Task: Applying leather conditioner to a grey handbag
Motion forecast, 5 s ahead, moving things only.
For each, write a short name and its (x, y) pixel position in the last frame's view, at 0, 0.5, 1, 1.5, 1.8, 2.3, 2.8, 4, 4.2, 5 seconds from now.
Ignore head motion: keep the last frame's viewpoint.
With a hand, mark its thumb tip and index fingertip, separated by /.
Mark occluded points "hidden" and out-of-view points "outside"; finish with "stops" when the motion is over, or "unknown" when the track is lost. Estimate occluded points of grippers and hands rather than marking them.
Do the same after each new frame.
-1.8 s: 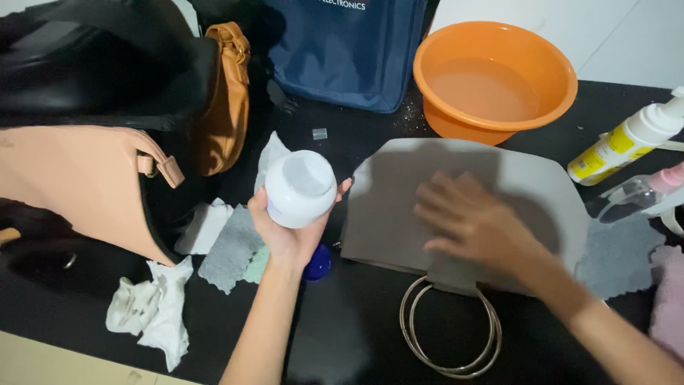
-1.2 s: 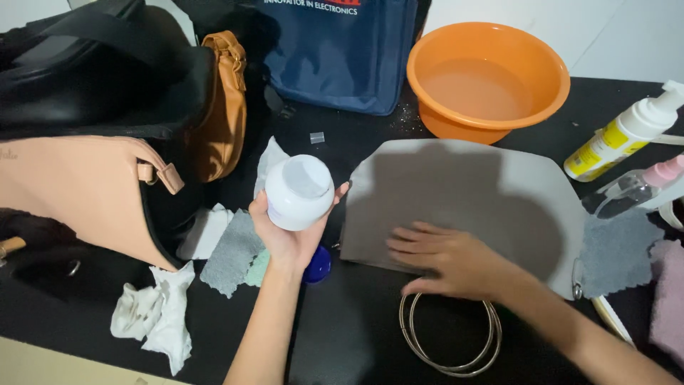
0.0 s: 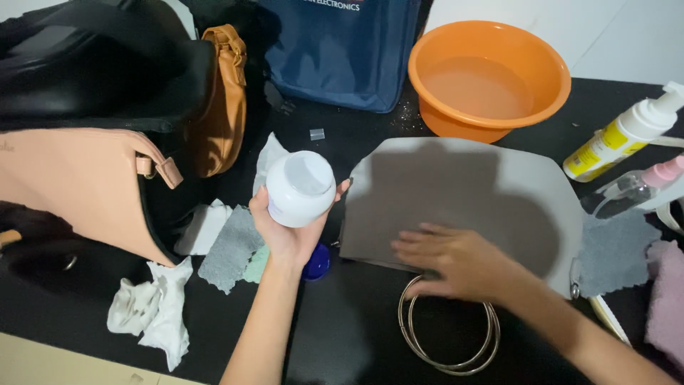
white conditioner jar: (300, 189) (302, 192) (302, 191) (302, 191) (302, 190) (303, 190) (303, 191) (306, 191) (305, 191) (325, 195)
left hand: (263, 175)/(294, 157) (266, 176)/(295, 161) (267, 175)/(295, 159) (268, 175)/(296, 158) (267, 176)/(295, 158) (267, 175)/(297, 159) (267, 175)/(296, 158) (271, 174)/(299, 157) (269, 176)/(298, 158) (296, 192)/(324, 167)
right hand: (402, 299)/(395, 256) (384, 220)/(398, 158) (388, 215)/(431, 147) (379, 243)/(384, 169) (382, 262)/(378, 202) (392, 296)/(390, 272) (359, 278)/(357, 207) (403, 214)/(430, 147) (388, 256)/(418, 192) (418, 236)/(422, 177)

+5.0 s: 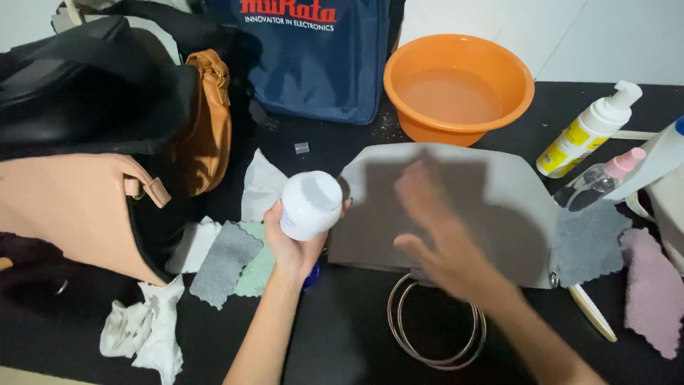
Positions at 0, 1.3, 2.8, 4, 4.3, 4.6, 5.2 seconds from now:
white conditioner jar: (310, 205) (349, 231) stops
left hand: (281, 204)/(308, 179) (341, 239)/(356, 200) (334, 230)/(354, 192) stops
right hand: (398, 239)/(399, 183) (387, 273)/(385, 249) (435, 212)/(435, 174) (406, 287)/(410, 258) (417, 263)/(419, 226) (419, 251)/(417, 224) (413, 272)/(416, 214)

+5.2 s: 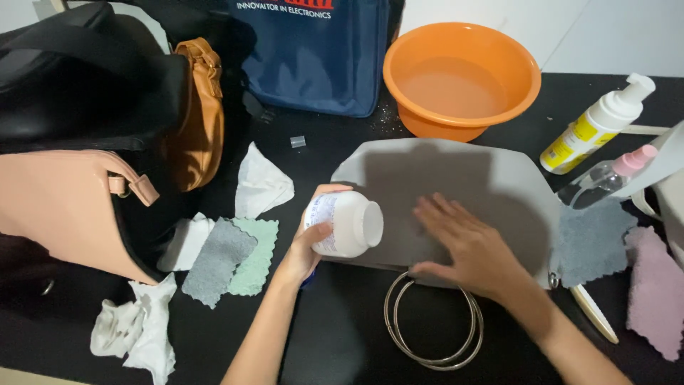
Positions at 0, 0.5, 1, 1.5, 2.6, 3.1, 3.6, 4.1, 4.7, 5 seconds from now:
right hand: (410, 270)/(413, 211) (453, 273)/(428, 258) (453, 282)/(443, 253) (439, 280)/(453, 258) (395, 326)/(418, 250) (398, 200)/(437, 137) (377, 247)/(415, 192) (430, 271)/(424, 223) (405, 267)/(428, 194) (508, 203)/(482, 176)

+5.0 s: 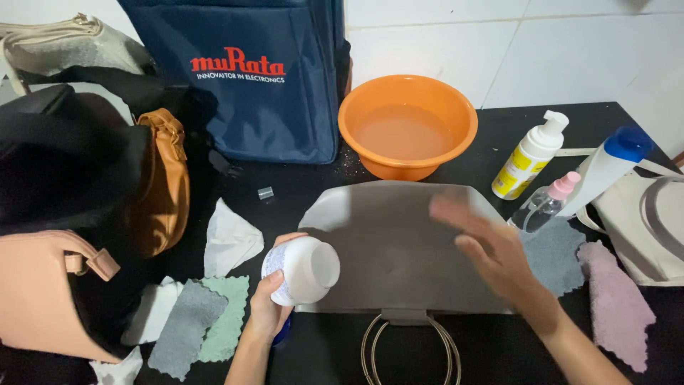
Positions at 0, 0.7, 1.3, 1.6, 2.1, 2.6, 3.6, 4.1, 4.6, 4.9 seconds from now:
left hand: (283, 275)/(304, 241) (284, 278)/(303, 241) (275, 255)/(300, 233) (276, 253)/(299, 232) (286, 256)/(304, 235) (290, 273)/(306, 234) (294, 274)/(307, 242) (292, 273)/(307, 241) (287, 269)/(305, 242) (289, 269)/(306, 241)
right hand: (459, 237)/(435, 213) (462, 249)/(424, 241) (348, 304)/(341, 280) (407, 243)/(404, 260) (413, 272)/(405, 286) (391, 289)/(391, 276) (371, 330)/(363, 279) (394, 333)/(434, 275) (365, 294)/(390, 241) (354, 342)/(364, 284)

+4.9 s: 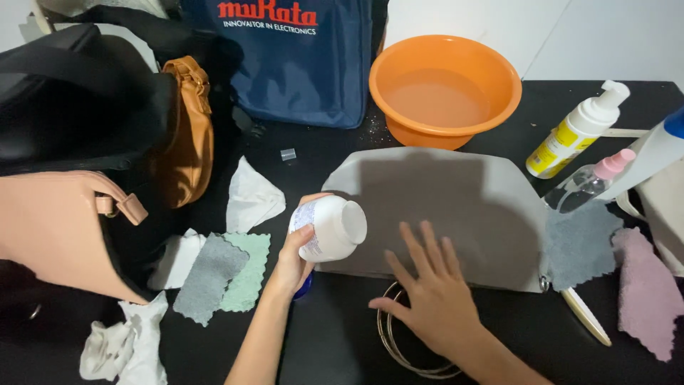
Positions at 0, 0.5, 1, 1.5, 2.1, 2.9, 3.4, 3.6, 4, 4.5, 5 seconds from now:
left hand: (312, 228)/(329, 203) (310, 214)/(324, 194) (307, 212)/(325, 196) (306, 211)/(330, 198) (298, 211)/(326, 196) (304, 226)/(325, 201) (303, 227)/(324, 201) (303, 225)/(325, 202) (306, 227)/(327, 203) stops
right hand: (371, 306)/(385, 251) (423, 220)/(458, 162) (360, 231)/(374, 169) (428, 197)/(493, 153) (424, 244)/(450, 190) (416, 269)/(425, 226) (357, 296)/(391, 235) (375, 323)/(382, 268) (416, 298)/(466, 261) (447, 285)/(452, 271) (501, 249)/(467, 277)

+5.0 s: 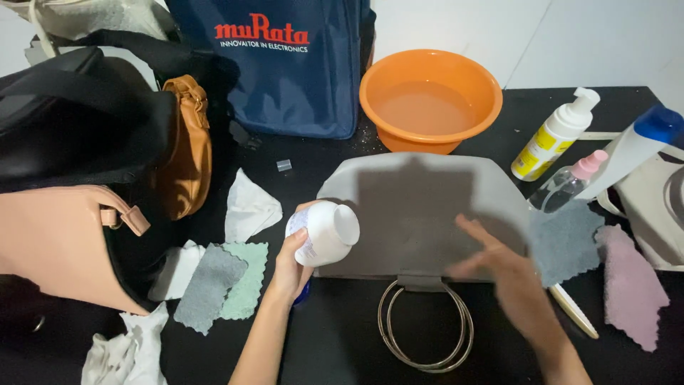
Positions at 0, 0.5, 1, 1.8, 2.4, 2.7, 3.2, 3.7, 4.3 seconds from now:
white conditioner jar: (323, 233) (448, 303) (490, 288) (474, 299) (464, 304) (464, 304) (462, 306) (464, 347) (460, 320)
blue jar lid: (298, 289) (298, 289) (298, 289) (373, 280) (446, 293) (452, 302) (452, 303) (462, 326) (457, 310)
left hand: (305, 232)/(324, 208) (432, 330)/(433, 267) (382, 300)/(360, 240) (383, 297)/(353, 275) (476, 324)/(439, 258) (492, 331)/(451, 271) (487, 337)/(462, 274) (477, 363)/(485, 302) (495, 343)/(470, 283)
right hand: (486, 249)/(457, 278) (428, 337)/(446, 253) (449, 312)/(531, 243) (439, 319)/(495, 260) (449, 320)/(474, 276) (448, 313)/(474, 274) (461, 328)/(472, 276) (460, 337)/(473, 258) (453, 324)/(497, 262)

